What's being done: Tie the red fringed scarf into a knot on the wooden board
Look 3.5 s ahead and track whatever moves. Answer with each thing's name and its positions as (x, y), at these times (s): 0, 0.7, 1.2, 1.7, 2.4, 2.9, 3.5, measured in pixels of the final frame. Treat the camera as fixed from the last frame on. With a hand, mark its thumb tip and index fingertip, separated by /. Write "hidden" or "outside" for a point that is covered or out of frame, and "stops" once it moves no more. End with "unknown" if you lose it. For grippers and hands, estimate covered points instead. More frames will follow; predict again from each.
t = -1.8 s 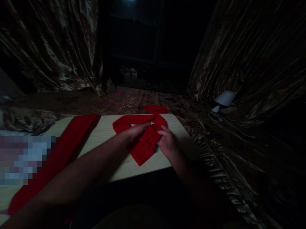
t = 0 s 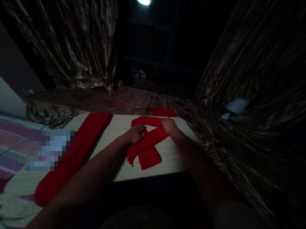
red fringed scarf: (149, 140) (149, 139) (146, 137) (145, 133) (146, 133) (148, 137) (151, 138)
left hand: (146, 134)/(146, 128) (145, 134)/(141, 130) (136, 131)/(138, 127) (130, 130)/(135, 127) (133, 130)/(135, 128) unknown
right hand: (164, 123)/(162, 122) (171, 125)/(166, 120) (170, 128)/(166, 119) (139, 148)/(130, 133) (159, 130)/(160, 127) (156, 132)/(156, 132) (156, 132)/(155, 133)

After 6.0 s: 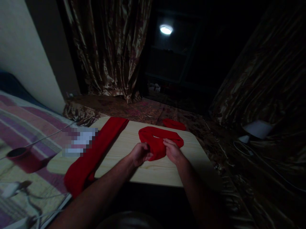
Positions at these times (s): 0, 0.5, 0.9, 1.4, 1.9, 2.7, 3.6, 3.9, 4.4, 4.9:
red fringed scarf: (158, 142) (157, 144) (157, 145) (157, 145) (156, 146) (156, 146) (157, 146) (157, 145) (157, 147) (155, 150)
left hand: (150, 149)/(153, 145) (156, 148)/(154, 142) (150, 151)/(149, 145) (141, 152)/(139, 140) (146, 156)/(150, 154) (149, 162)/(150, 150) (150, 154)/(151, 152) (147, 152)/(149, 150) (149, 161)/(150, 156) (150, 143)/(152, 142)
right hand: (162, 141)/(161, 141) (160, 145)/(158, 142) (160, 145)/(157, 142) (160, 145)/(159, 141) (160, 145)/(158, 142) (155, 149)/(154, 146) (160, 150)/(158, 151) (161, 147)/(162, 147) (160, 152)/(161, 153) (168, 149)/(163, 150)

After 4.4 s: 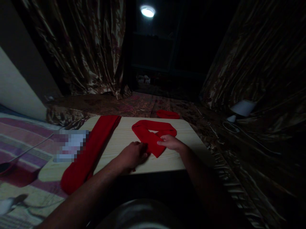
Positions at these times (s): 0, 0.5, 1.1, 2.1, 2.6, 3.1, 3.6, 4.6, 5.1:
red fringed scarf: (152, 138) (151, 142) (152, 144) (151, 141) (153, 142) (149, 145) (153, 144) (154, 142) (155, 141)
left hand: (146, 153)/(147, 148) (145, 136)/(147, 134) (146, 138)/(150, 132) (147, 139)/(150, 133) (146, 139)/(149, 132) (147, 139)/(148, 132) (146, 137)/(144, 132) (146, 138)/(144, 129) (146, 137)/(145, 129)
right hand: (156, 142)/(158, 143) (164, 139)/(159, 140) (164, 142)/(158, 143) (151, 156)/(151, 157) (154, 163)/(153, 162) (153, 148)/(152, 138) (168, 135)/(167, 134) (170, 132)/(171, 130) (169, 133)/(169, 128)

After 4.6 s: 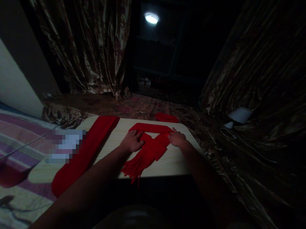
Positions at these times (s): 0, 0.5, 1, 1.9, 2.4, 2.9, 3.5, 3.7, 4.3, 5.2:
red fringed scarf: (152, 145) (153, 144) (153, 143) (156, 139) (155, 144) (152, 140) (151, 142) (152, 143) (152, 140) (153, 138)
left hand: (144, 141)/(142, 132) (144, 140)/(144, 132) (143, 138)/(144, 133) (166, 130)/(166, 127) (167, 139)/(165, 133) (166, 160)/(167, 144) (144, 139)/(147, 136) (146, 141)/(149, 141) (166, 154)/(166, 149) (164, 154)/(165, 144)
right hand: (168, 136)/(169, 134) (167, 137)/(168, 132) (167, 140)/(166, 134) (168, 133)/(171, 131) (171, 134)/(173, 130) (172, 134)/(169, 126) (169, 135)/(166, 130) (166, 143)/(161, 142) (166, 147)/(161, 145) (167, 144)/(163, 144)

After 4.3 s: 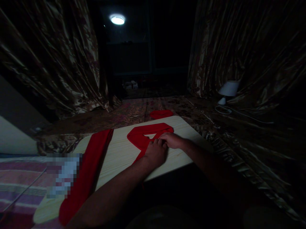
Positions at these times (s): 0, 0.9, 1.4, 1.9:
left hand: (165, 151)/(165, 146) (163, 151)/(162, 141) (149, 135)/(150, 136) unknown
right hand: (164, 143)/(159, 143) (164, 140)/(161, 141) (164, 126)/(164, 123) (165, 126)/(169, 126)

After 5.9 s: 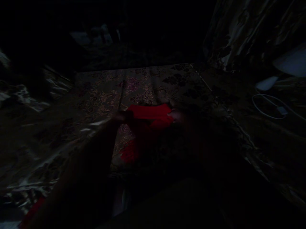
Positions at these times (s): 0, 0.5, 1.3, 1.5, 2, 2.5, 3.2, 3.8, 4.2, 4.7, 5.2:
red fringed scarf: (147, 126) (146, 126) (144, 129) (145, 133) stops
right hand: (167, 114)/(168, 112) (164, 111)/(166, 106) (156, 139)/(157, 132) (157, 157)/(159, 151) outside outside outside outside outside outside outside

